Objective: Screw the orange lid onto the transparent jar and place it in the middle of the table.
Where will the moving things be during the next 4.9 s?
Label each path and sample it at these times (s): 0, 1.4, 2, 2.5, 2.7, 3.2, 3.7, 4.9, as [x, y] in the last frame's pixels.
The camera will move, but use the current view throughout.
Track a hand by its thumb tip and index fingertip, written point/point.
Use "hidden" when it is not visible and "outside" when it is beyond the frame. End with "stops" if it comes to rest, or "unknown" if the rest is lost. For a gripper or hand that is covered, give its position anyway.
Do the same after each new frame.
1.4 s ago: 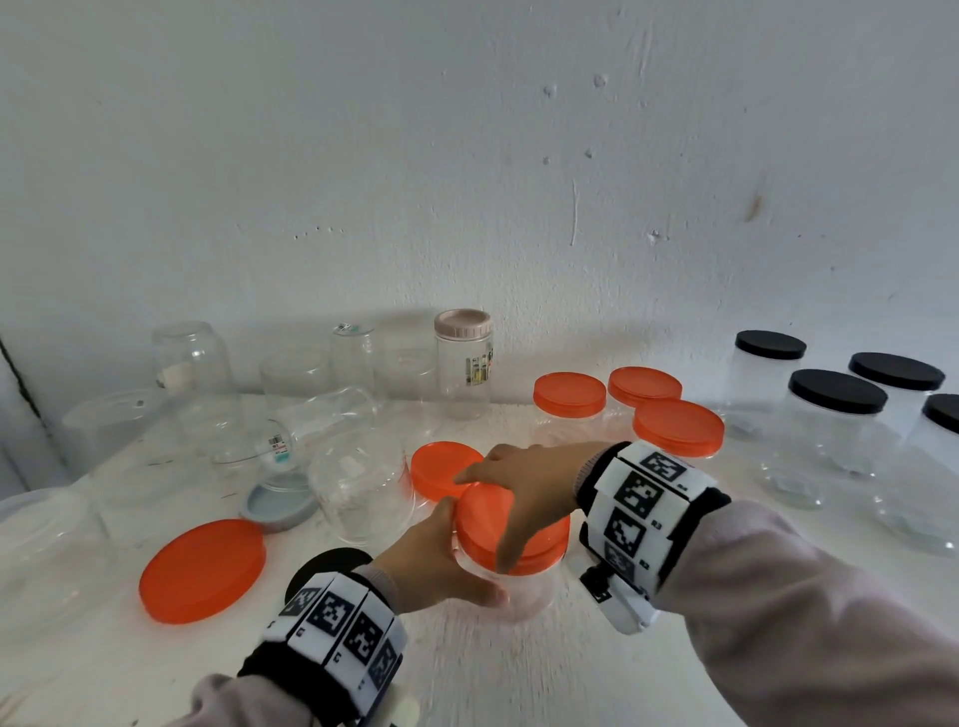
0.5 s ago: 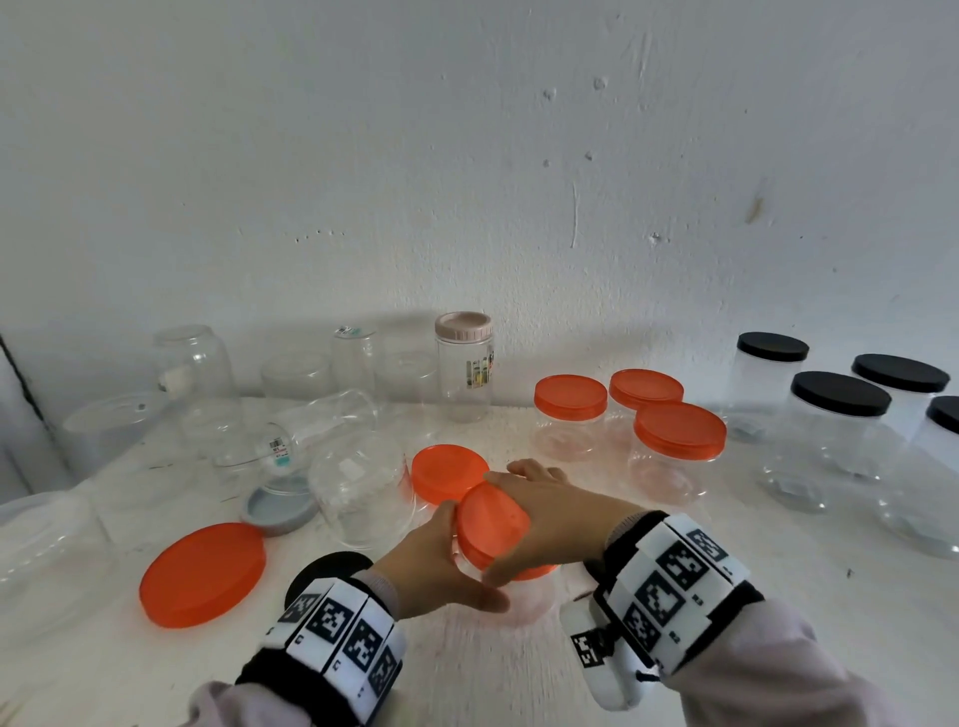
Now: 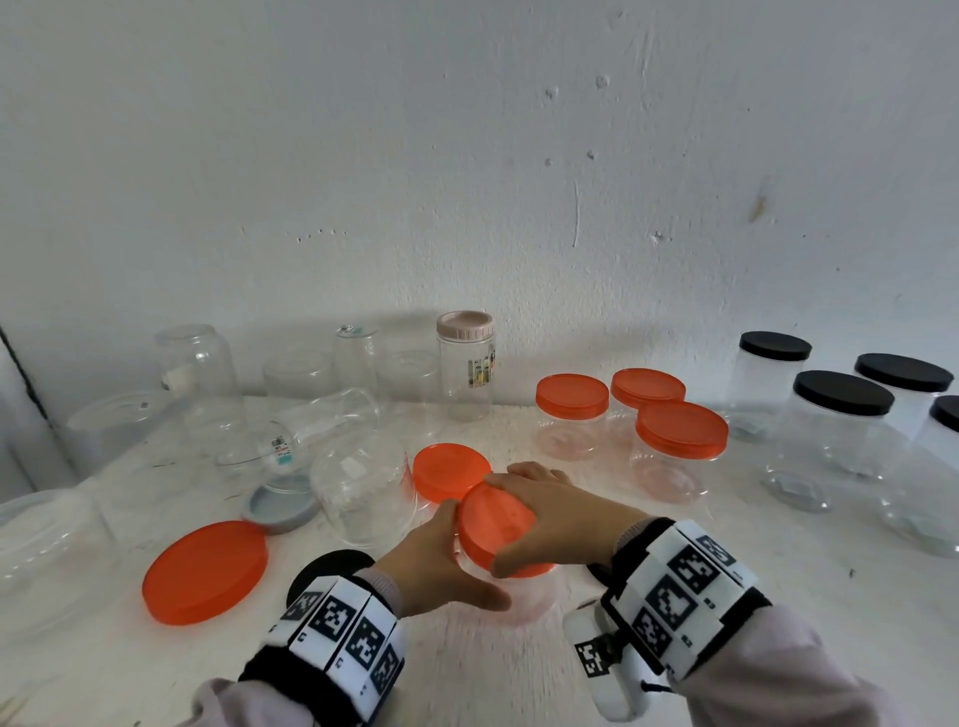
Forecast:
orange lid: [508, 531] [510, 532] [511, 532] [506, 532] [506, 530] [533, 476] [572, 425] [581, 414]
short transparent jar: [512, 585] [514, 585] [516, 586] [515, 586] [514, 589] [532, 532] [570, 474] [587, 456]
short transparent jar: [366, 484] [366, 484] [366, 484] [366, 484] [366, 484] [366, 484] [372, 485] [364, 454]
left hand: [513, 601]/[478, 495] [511, 602]/[479, 495] [512, 603]/[479, 498] [514, 603]/[478, 494] [514, 603]/[481, 496] [510, 555]/[472, 457] [423, 492]/[380, 409] [383, 478]/[316, 416]
right hand: [487, 568]/[480, 468] [473, 563]/[458, 485] [474, 572]/[463, 484] [474, 571]/[470, 477] [468, 566]/[478, 477] [496, 509]/[502, 433] [536, 446]/[558, 401] [432, 499]/[450, 436]

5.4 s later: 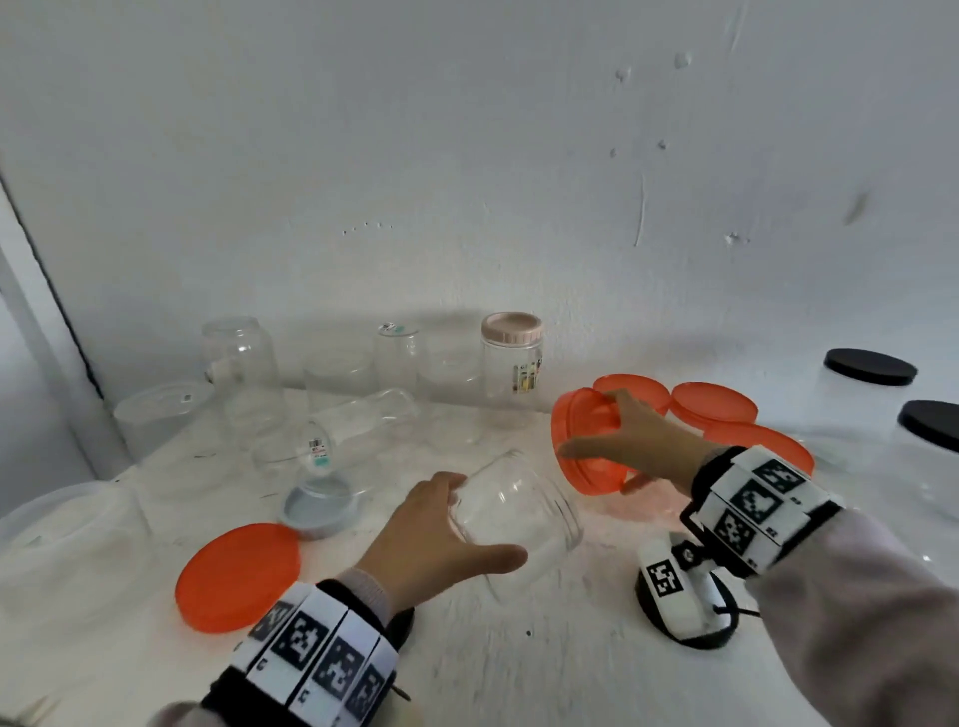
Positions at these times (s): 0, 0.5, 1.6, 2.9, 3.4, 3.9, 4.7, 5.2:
orange lid: [590, 441] [646, 499] [584, 552] [588, 564] stops
short transparent jar: [515, 519] [589, 569] [572, 611] [580, 616] stops
left hand: [530, 554]/[473, 470] [592, 627]/[540, 542] [567, 629]/[545, 527] [575, 622]/[538, 524] stops
right hand: [556, 451]/[595, 395] [616, 526]/[618, 431] [571, 598]/[523, 484] [569, 611]/[530, 497] [556, 601]/[527, 496] [552, 597]/[533, 491] stops

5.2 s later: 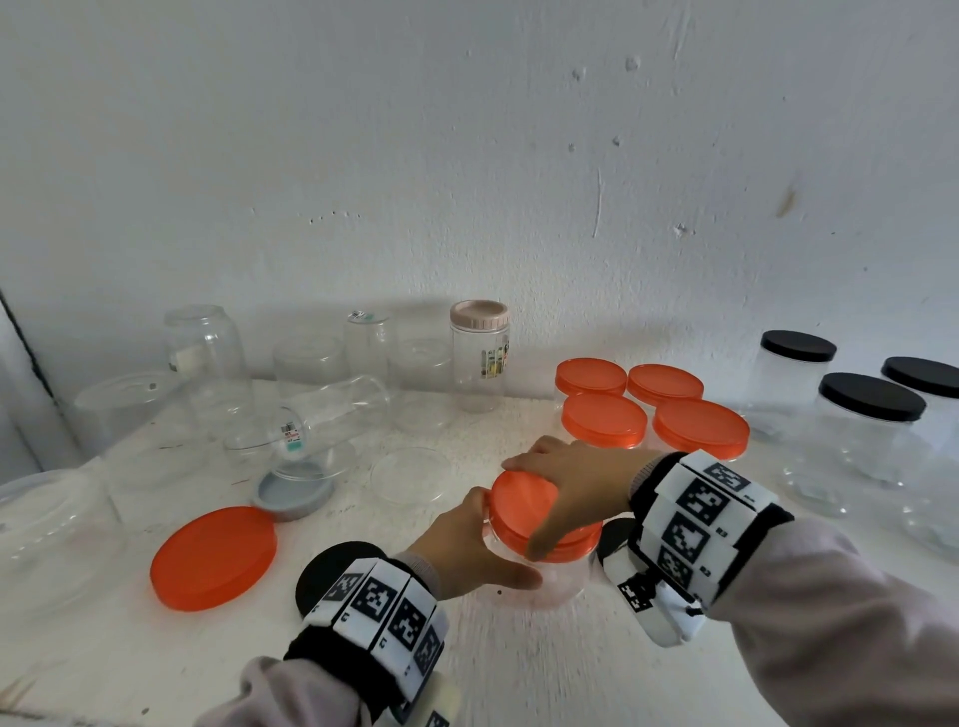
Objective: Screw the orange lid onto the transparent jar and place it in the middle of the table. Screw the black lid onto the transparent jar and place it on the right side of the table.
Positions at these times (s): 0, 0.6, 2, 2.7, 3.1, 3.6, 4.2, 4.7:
orange lid: [545, 514] [543, 517] [534, 496] [493, 417] [494, 397] stops
short transparent jar: [539, 568] [539, 569] [536, 571] [505, 476] [508, 447] [516, 439] stops
black lid: [336, 571] [336, 571] hidden [340, 567] [336, 548] [266, 483] [206, 502] [218, 473]
tall transparent jar: [334, 415] [334, 415] [334, 415] [334, 415] [334, 415] [334, 415] [340, 424] [390, 419]
left hand: [541, 578]/[505, 494] [542, 578]/[503, 495] [510, 562]/[494, 484] [371, 621]/[405, 541] [380, 596]/[406, 524] [338, 515]/[340, 455] [292, 512]/[289, 459] [292, 463]/[286, 419]
right hand: [522, 555]/[502, 463] [516, 565]/[503, 462] [512, 566]/[505, 459] [472, 452]/[490, 386] [471, 415]/[505, 379] [334, 443]/[303, 370] [326, 453]/[299, 381] [376, 460]/[408, 380]

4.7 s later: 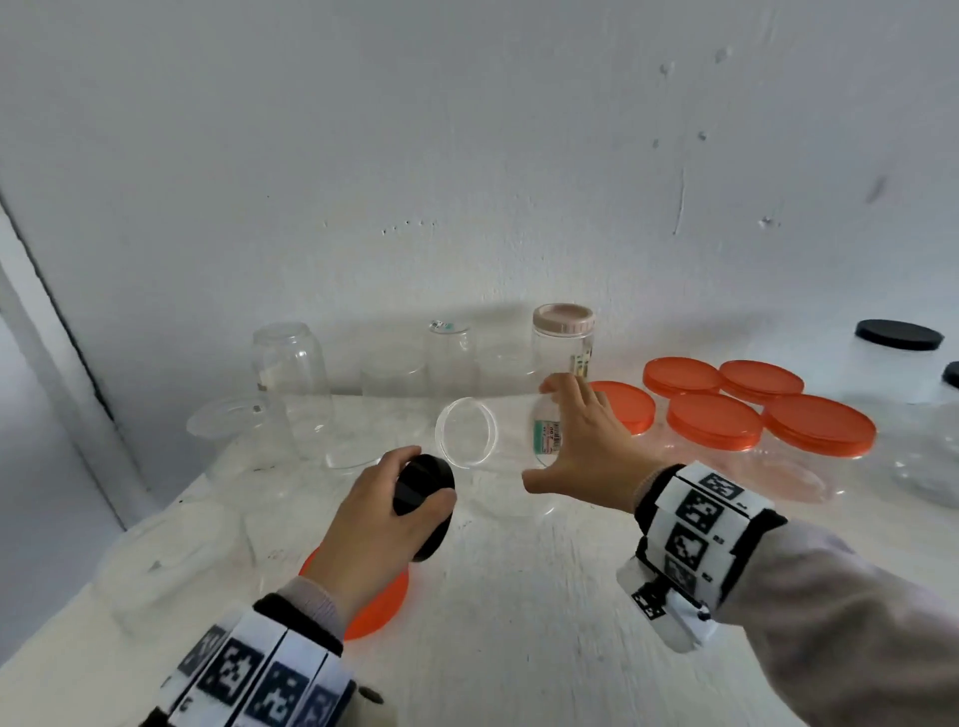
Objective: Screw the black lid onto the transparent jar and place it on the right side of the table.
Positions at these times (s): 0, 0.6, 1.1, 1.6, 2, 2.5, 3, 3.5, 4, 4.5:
black lid: [424, 504] [466, 403] [537, 395] [600, 433] [622, 452] [626, 459] [621, 462] stops
tall transparent jar: [505, 432] [567, 479] [575, 490] [599, 528] [601, 542] stops
left hand: [449, 485]/[425, 438] [494, 370]/[470, 356] [576, 379]/[533, 348] [641, 445]/[605, 393] [663, 479]/[627, 403] [667, 511]/[615, 390] [647, 559]/[600, 451] [638, 557]/[590, 453] stops
right hand: [519, 477]/[538, 392] [628, 534]/[596, 510] [599, 584]/[610, 503] [593, 568]/[606, 454] [595, 551]/[610, 440] [607, 568]/[621, 447] [599, 492]/[583, 406] [608, 495]/[554, 423] [643, 499]/[550, 446] [605, 495]/[551, 427]

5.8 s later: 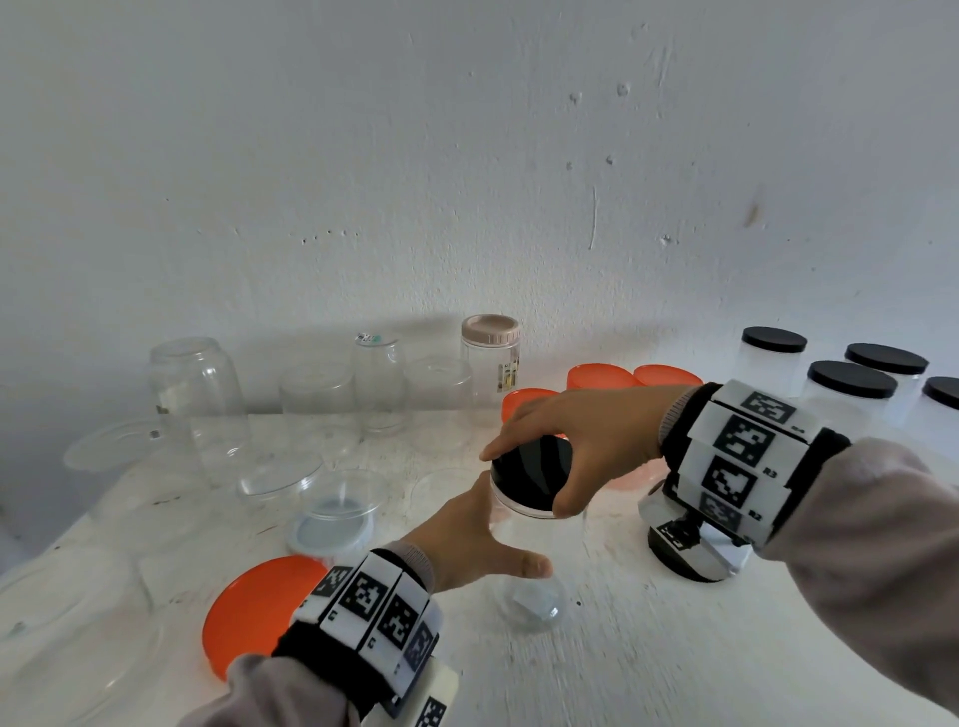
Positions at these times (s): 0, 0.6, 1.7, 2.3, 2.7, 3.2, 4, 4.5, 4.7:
right hand: [544, 504]/[476, 453] [514, 509]/[470, 452] [549, 503]/[471, 463] [524, 505]/[473, 448] [505, 503]/[479, 442] [531, 507]/[490, 435] [492, 501]/[530, 450] [505, 506]/[491, 446] [508, 508]/[492, 440]

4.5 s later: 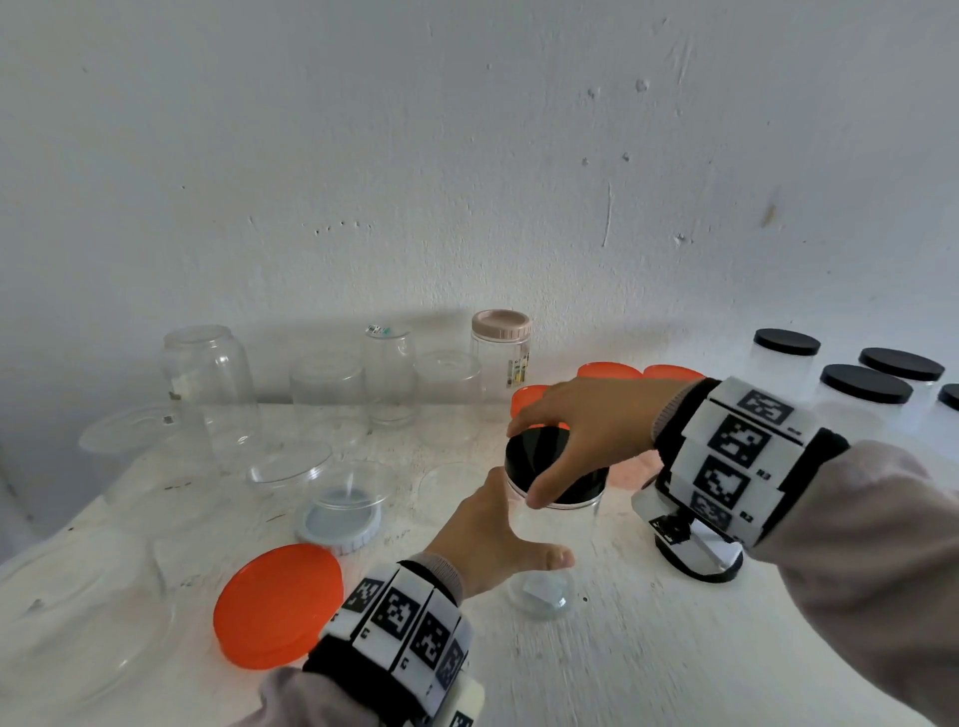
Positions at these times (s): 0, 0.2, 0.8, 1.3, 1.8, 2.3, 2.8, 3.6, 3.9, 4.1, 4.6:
right hand: [517, 500]/[503, 440] [520, 502]/[503, 434] [541, 514]/[492, 437] [530, 504]/[500, 436] [507, 485]/[516, 435] [513, 493]/[512, 439] [505, 488]/[520, 441] [543, 505]/[493, 440] [502, 485]/[522, 442] [545, 508]/[493, 442] [546, 513]/[495, 441]

